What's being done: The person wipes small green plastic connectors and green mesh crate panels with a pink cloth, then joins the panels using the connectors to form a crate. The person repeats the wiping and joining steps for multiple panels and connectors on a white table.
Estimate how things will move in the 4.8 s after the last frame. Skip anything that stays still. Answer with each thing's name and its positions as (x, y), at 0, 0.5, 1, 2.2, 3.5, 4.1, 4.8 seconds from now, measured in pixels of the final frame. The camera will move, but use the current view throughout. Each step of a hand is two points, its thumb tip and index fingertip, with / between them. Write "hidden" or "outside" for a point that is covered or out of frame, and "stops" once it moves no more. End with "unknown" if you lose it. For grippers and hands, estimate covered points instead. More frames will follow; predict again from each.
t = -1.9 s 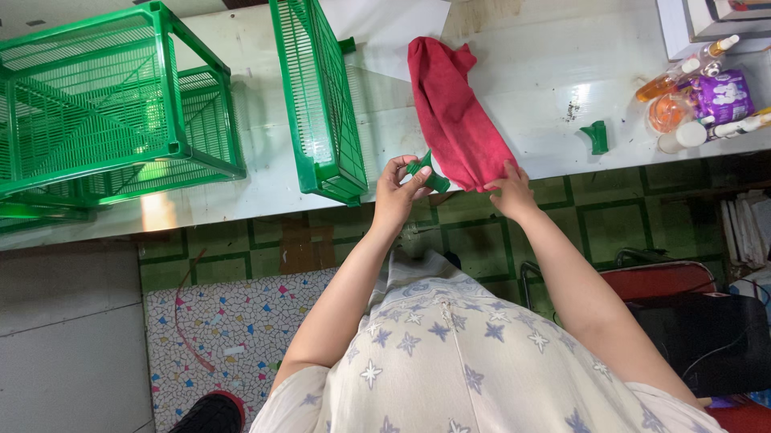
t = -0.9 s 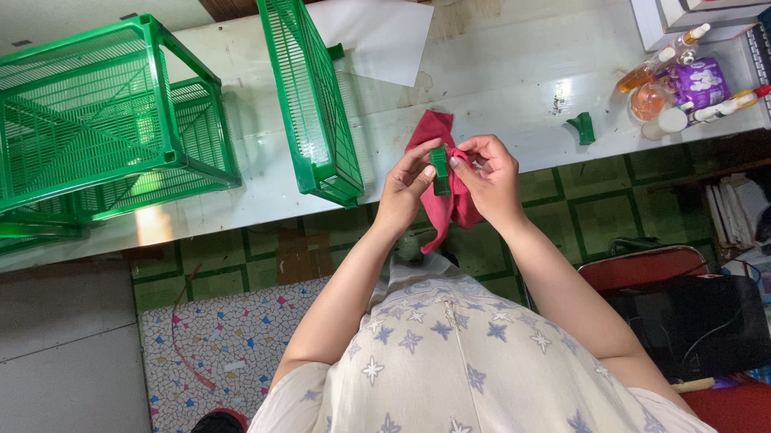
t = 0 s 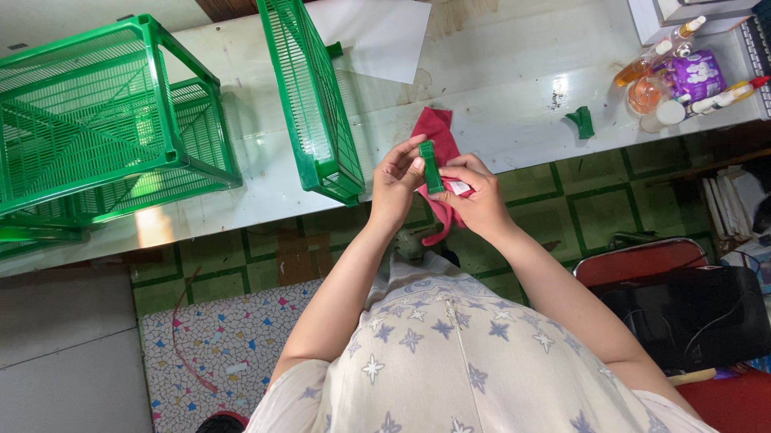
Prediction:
pink cloth: (440, 162) (444, 164) (436, 168) (444, 169) (433, 165) (445, 193) (471, 214)
small green plastic connector: (430, 166) (429, 164) (425, 147) (438, 189) hidden (421, 156) (490, 162)
left hand: (421, 160)/(423, 137) (420, 160)/(423, 133) (414, 150)/(422, 133) (441, 162)/(455, 152) (430, 165)/(423, 147) (406, 147)/(406, 130) (471, 157)/(480, 136)
right hand: (431, 196)/(437, 172) (438, 191)/(455, 179) (437, 186)/(439, 170) (460, 176)/(458, 159) (456, 184)/(435, 159) (478, 192)/(462, 184) (492, 190)/(506, 173)

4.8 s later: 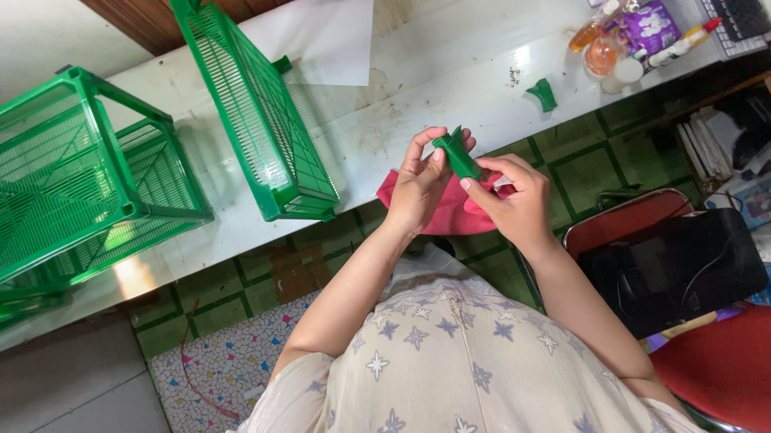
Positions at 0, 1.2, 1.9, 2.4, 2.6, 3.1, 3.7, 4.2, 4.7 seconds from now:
pink cloth: (451, 208) (541, 147) (537, 138) (529, 122) (505, 135) (439, 173) (384, 104) (389, 145) (367, 158)
small green plastic connector: (458, 155) (570, 88) (559, 80) (578, 80) stops
green mesh crate tray: (259, 118) (259, 118) (259, 118) (259, 118) (259, 118) (259, 118) (282, 105) (278, 93) (310, 86)
left hand: (440, 152)/(445, 129) (501, 139)/(499, 117) (489, 144)/(487, 126) (467, 132)/(461, 109) (429, 130)/(423, 107) (275, 109)/(237, 83) (305, 107)/(235, 88) (303, 128)/(253, 105) (326, 167)/(321, 164)
right hand: (466, 182)/(477, 162) (564, 108)/(572, 102) (546, 104)/(560, 85) (514, 117)/(509, 88) (496, 120)/(481, 97) (449, 121)/(435, 105) (434, 51)/(422, 10) (406, 116)/(397, 82) (392, 75)/outside

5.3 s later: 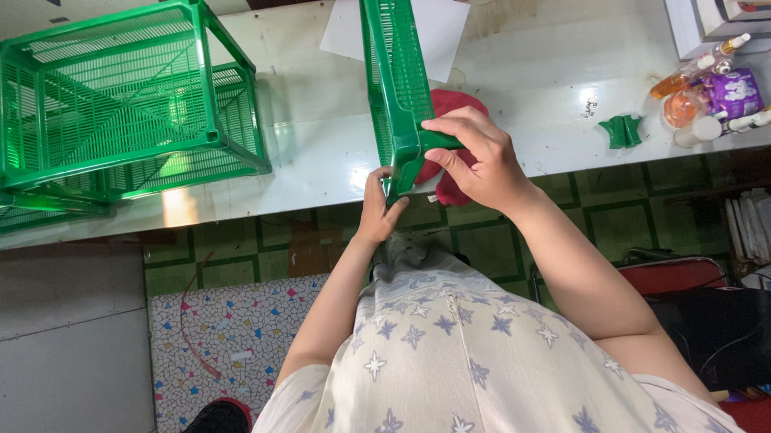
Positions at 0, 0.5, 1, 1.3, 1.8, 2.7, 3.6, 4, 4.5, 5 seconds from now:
small green plastic connector: (438, 140) (438, 154) hidden hidden hidden (454, 143) (495, 128) (495, 135) (493, 146) (475, 149)
green mesh crate tray: (398, 84) (399, 79) (408, 82) (399, 77) (398, 71) (394, 71) (352, 96) (337, 102) (336, 113) (345, 118)
left hand: (405, 199)/(391, 171) (442, 194)/(427, 123) (436, 166)/(428, 135) (444, 167)/(429, 137) (447, 169)/(425, 131) (426, 153)/(414, 126) (415, 144)/(430, 123) (416, 133)/(429, 122) (424, 153)/(430, 141) (448, 141)/(454, 126)
right hand: (426, 152)/(427, 123) (423, 168)/(447, 149) (430, 144)/(456, 161) (437, 134)/(460, 152) (432, 134)/(458, 148) (460, 119)/(480, 142) (506, 140)/(497, 126) (500, 147)/(497, 132) (498, 159)/(494, 145) (481, 163)/(479, 150)

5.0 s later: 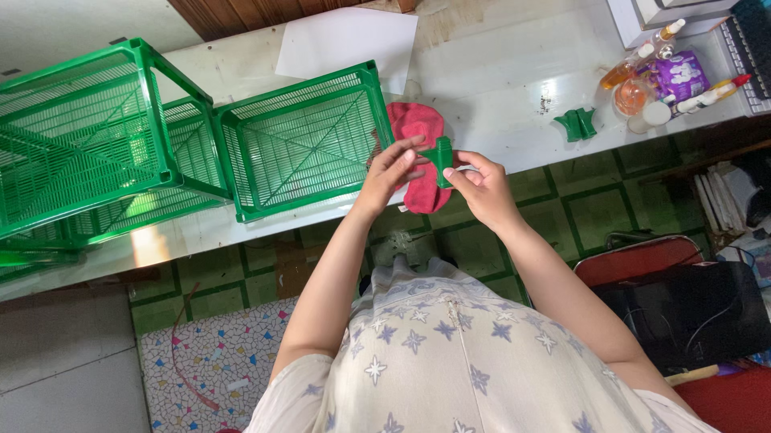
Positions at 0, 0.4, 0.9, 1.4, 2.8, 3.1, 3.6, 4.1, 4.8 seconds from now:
pink cloth: (417, 144) (417, 144) (417, 144) (418, 147) (402, 216) hidden (418, 210) (419, 220) hidden
small green plastic connector: (441, 160) (400, 178) (391, 182) (389, 179) (418, 159) (422, 175) hidden hidden (420, 159)
left hand: (413, 155)/(419, 139) (408, 178)/(395, 163) (395, 184)/(378, 162) (391, 183)/(377, 162) (417, 187)/(416, 159) (418, 188)/(402, 146) (423, 194)/(425, 160) (429, 194)/(432, 163) (418, 173)/(418, 140)
right hand: (448, 174)/(446, 160) (424, 189)/(421, 162) (435, 189)/(430, 182) (450, 151)/(454, 142) (425, 178)/(435, 161) (464, 144)/(479, 132) (437, 200)/(430, 158) (436, 199)/(436, 167) (457, 169)/(469, 156)

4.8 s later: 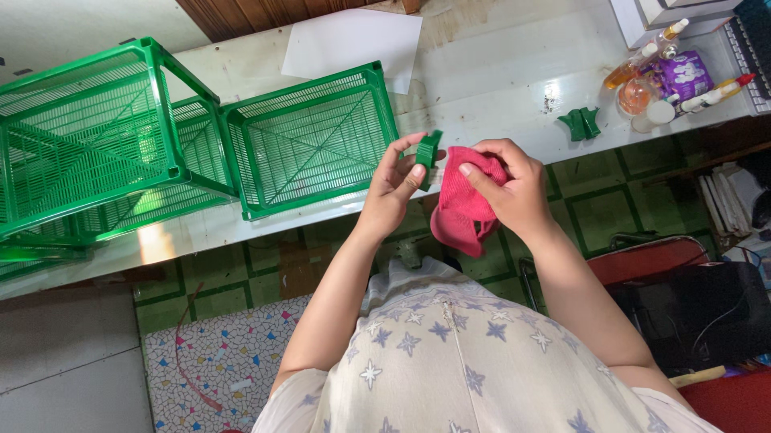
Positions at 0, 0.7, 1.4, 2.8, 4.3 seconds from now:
pink cloth: (465, 200) (449, 200) (433, 223) (456, 200) (464, 193)
small green plastic connector: (428, 156) (440, 159) (435, 161) (437, 167) (441, 186)
left hand: (426, 170)/(426, 138) (444, 178)/(434, 140) (438, 174)/(430, 137) (430, 166)/(436, 132) (435, 177)/(450, 156)
right hand: (465, 166)/(477, 153) (456, 173)/(458, 156) (440, 196)/(438, 173) (452, 178)/(467, 163) (455, 184)/(462, 159)

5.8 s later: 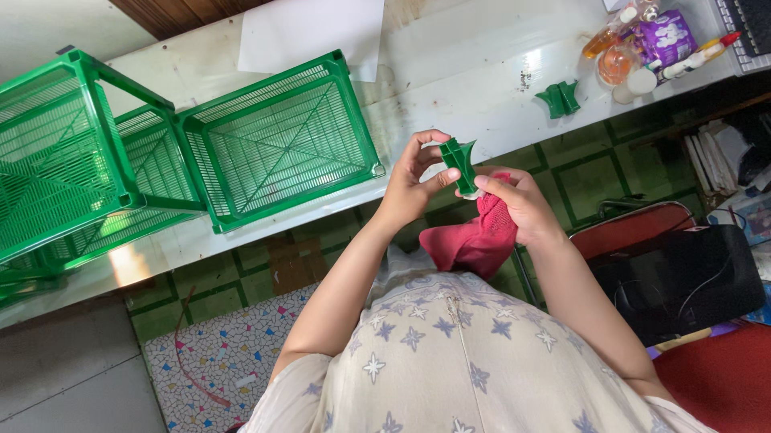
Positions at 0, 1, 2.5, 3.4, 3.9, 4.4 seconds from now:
pink cloth: (477, 236) (512, 168) (450, 188) (417, 203) (406, 223) (438, 225)
small green plastic connector: (460, 165) (517, 119) (524, 124) stops
green mesh crate tray: (277, 142) (277, 142) (275, 127) (343, 86) (331, 92) (324, 114)
left hand: (457, 175)/(447, 139) (419, 160)/(402, 138) (370, 162)/(349, 134) (395, 196)/(379, 164) (382, 152)/(325, 124) (362, 164)/(321, 133)
right hand: (481, 179)/(470, 181) (516, 134)/(527, 130) (432, 146)/(433, 136) (387, 180)/(408, 124) (384, 210)/(401, 161) (417, 176)/(409, 156)

